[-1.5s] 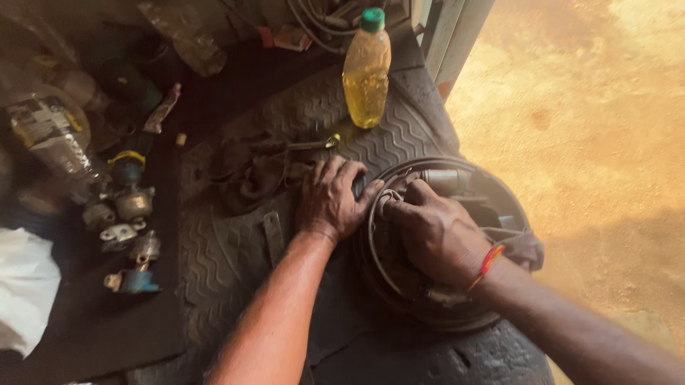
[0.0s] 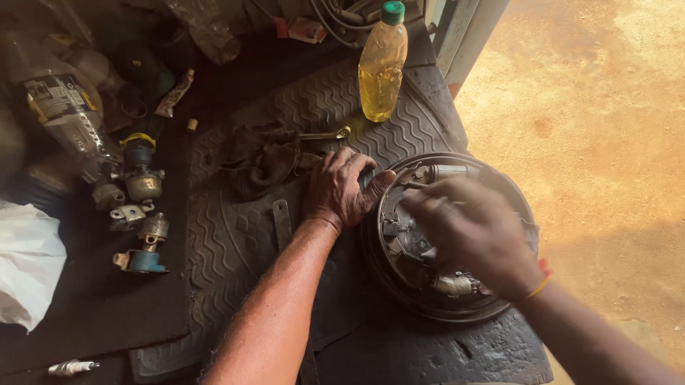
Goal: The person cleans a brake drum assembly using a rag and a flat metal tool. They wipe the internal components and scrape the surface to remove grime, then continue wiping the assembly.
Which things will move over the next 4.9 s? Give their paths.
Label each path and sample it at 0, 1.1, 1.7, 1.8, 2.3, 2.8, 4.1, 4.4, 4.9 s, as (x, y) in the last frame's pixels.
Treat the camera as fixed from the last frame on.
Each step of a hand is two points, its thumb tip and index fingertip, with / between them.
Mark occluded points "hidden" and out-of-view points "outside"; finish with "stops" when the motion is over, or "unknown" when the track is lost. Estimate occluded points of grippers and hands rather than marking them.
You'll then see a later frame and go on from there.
round metal drum brake assembly: (452, 237) (478, 255) (487, 253) (487, 244) (484, 255) (481, 249) (477, 248) stops
grey-brown cleaning rag: (503, 237) (463, 232) (449, 232) (453, 231) (457, 265) (527, 246) (507, 232) (461, 222) (477, 228)
left hand: (395, 175)/(370, 169) (462, 291)/(388, 225) (481, 314)/(381, 235) (479, 311)/(382, 234) (469, 310)/(386, 236) (456, 298)/(388, 234) (467, 305)/(388, 231) stops
right hand: (426, 202)/(414, 200) (436, 240)/(409, 220) (448, 231)/(413, 213) (447, 236)/(417, 225) (461, 285)/(434, 277) (454, 313)/(423, 290) (439, 269)/(412, 247) (449, 236)/(422, 226) (447, 239)/(435, 235)

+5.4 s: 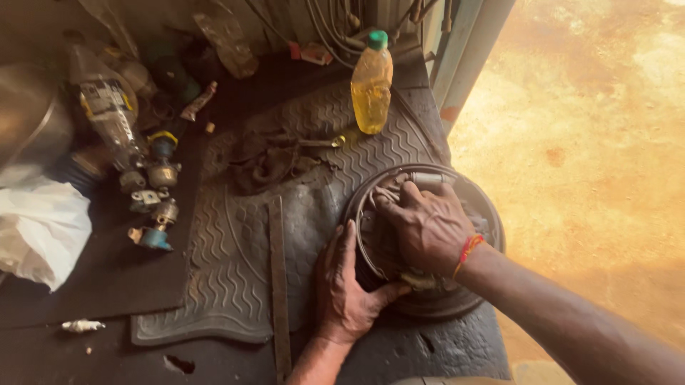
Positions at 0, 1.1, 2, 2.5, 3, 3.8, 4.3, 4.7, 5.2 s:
round metal drum brake assembly: (423, 241) (416, 237) (417, 226) (424, 230) (412, 231) stops
grey-brown cleaning rag: (412, 209) (451, 215) (510, 215) (469, 207) (460, 200) (461, 203) (455, 189) (467, 191) (478, 214)
left hand: (407, 286)/(346, 221) (406, 285)/(349, 209) (404, 281)/(349, 206) (412, 283)/(359, 206) (401, 280)/(347, 207) (402, 281)/(347, 205) (406, 278)/(351, 204) (411, 279)/(356, 204) (407, 279)/(349, 206)
right hand: (404, 229)/(379, 196) (430, 199)/(417, 191) (523, 187)/(504, 181) (446, 210)/(450, 173) (425, 222)/(438, 177) (449, 197)/(449, 186) (415, 193)/(422, 180) (415, 196)/(410, 176) (471, 205)/(464, 199)

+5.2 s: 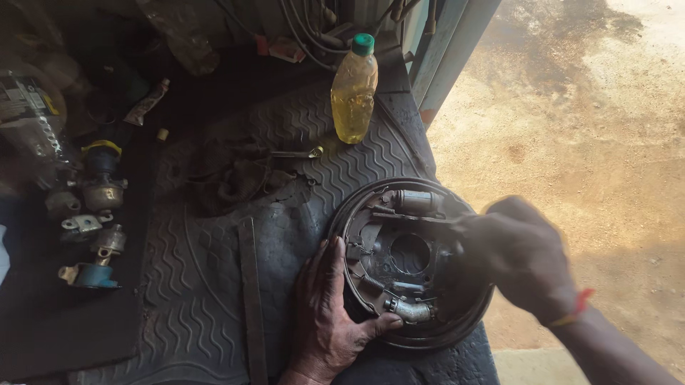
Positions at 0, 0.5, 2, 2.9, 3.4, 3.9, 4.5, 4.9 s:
round metal drum brake assembly: (410, 261) (412, 261) (420, 265) (429, 273) (420, 267) (388, 293) (398, 346) (491, 335)
grey-brown cleaning rag: (476, 246) (485, 238) (475, 211) (464, 199) (497, 216) (390, 143) (473, 221) (477, 214)
left hand: (401, 320)/(335, 236) (401, 320)/(336, 235) (400, 242)/(360, 192) (381, 246)/(341, 212) (361, 239)/(325, 220) (280, 194)/(224, 89) (390, 342)/(387, 257) (498, 279)/(462, 267)
right hand: (469, 236)/(461, 228) (484, 239)/(475, 219) (478, 212)/(459, 183) (481, 197)/(443, 176) (485, 199)/(468, 196) (380, 203)/(372, 139) (494, 192)/(464, 181) (489, 211)/(465, 190)

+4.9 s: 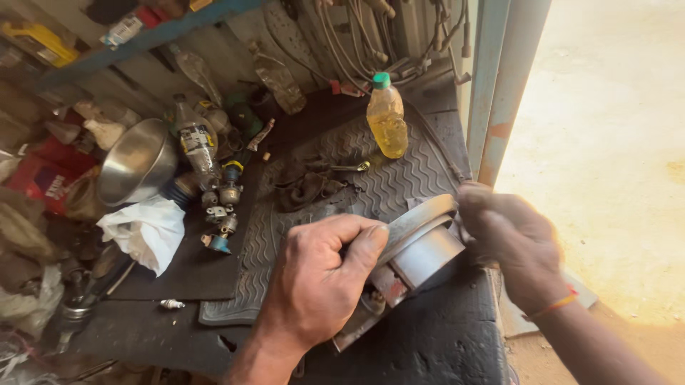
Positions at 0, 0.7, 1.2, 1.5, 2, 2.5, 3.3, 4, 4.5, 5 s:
round metal drum brake assembly: (391, 267) (393, 240) (384, 232) (374, 235) (398, 243) (368, 248) (307, 223) (316, 234) (311, 253) (331, 258)
grey-brown cleaning rag: (476, 219) (450, 170) (434, 169) (422, 185) (542, 242) (429, 225) (371, 215) (386, 216) (397, 282) (414, 272)
left hand: (383, 226)/(386, 229) (439, 129)/(450, 154) (439, 141)/(444, 155) (445, 148)/(447, 165) (431, 180)/(436, 193) (411, 198)/(421, 209) (287, 173)/(312, 179) (290, 178)/(319, 183) (288, 203)/(311, 204) (292, 239)/(304, 238)
right hand: (484, 216)/(468, 199) (440, 203)/(433, 185) (420, 200)/(421, 176) (394, 231)/(388, 211) (585, 213)/(557, 208) (412, 259)/(402, 242) (305, 231)/(295, 196) (269, 247)/(287, 185) (387, 283)/(407, 242) (437, 234)/(423, 220)

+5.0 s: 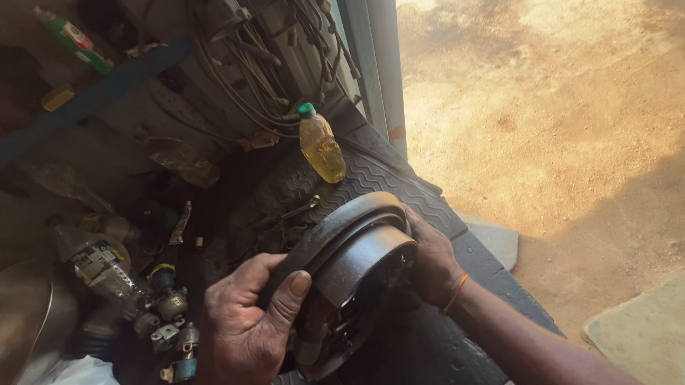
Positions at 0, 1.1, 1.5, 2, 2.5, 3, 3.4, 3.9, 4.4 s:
round metal drum brake assembly: (340, 283) (360, 245) (357, 233) (356, 235) (347, 240) (347, 269) (317, 257) (371, 263) (380, 267)
grey-brown cleaning rag: (411, 255) (399, 173) (405, 161) (385, 167) (398, 171) (408, 203) (426, 249) (468, 316) (470, 326)
left hand: (307, 274)/(313, 271) (336, 188)/(351, 184) (321, 183)/(340, 181) (328, 179)/(344, 178) (290, 202)/(313, 202) (270, 257)/(287, 246) (221, 233)/(244, 246) (316, 185)/(331, 196) (367, 194)/(362, 204)
right hand: (410, 210)/(390, 206) (397, 161)/(388, 148) (399, 183)/(385, 176) (391, 218)/(370, 204) (402, 202)/(383, 182) (410, 229)/(404, 222) (431, 221)/(415, 220) (457, 293)/(443, 285) (459, 315)/(441, 309)

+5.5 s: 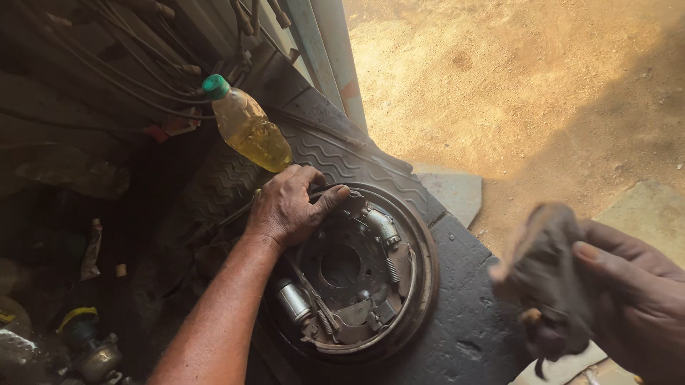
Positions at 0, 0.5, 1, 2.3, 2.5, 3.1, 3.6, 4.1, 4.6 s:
round metal drum brake assembly: (348, 276) (343, 271) (351, 253) (351, 269) (350, 267) stops
grey-brown cleaning rag: (548, 283) (421, 217) (401, 167) (392, 183) (398, 195) (400, 194) (507, 222) (430, 207) (421, 210)
left hand: (350, 190)/(320, 184) (347, 187)/(318, 184) (347, 177)/(320, 172) (352, 182)/(321, 168) (352, 183)/(322, 170) (353, 184)/(319, 168) (349, 183)/(318, 171) (350, 181)/(316, 167) (353, 182)/(317, 163)
right hand: (591, 253)/(550, 234) (416, 281)/(410, 205) (397, 249)/(391, 166) (365, 249)/(376, 155) (387, 265)/(397, 176) (389, 261)/(398, 185) (548, 181)/(534, 155) (421, 291)/(393, 204) (437, 290)/(383, 213)

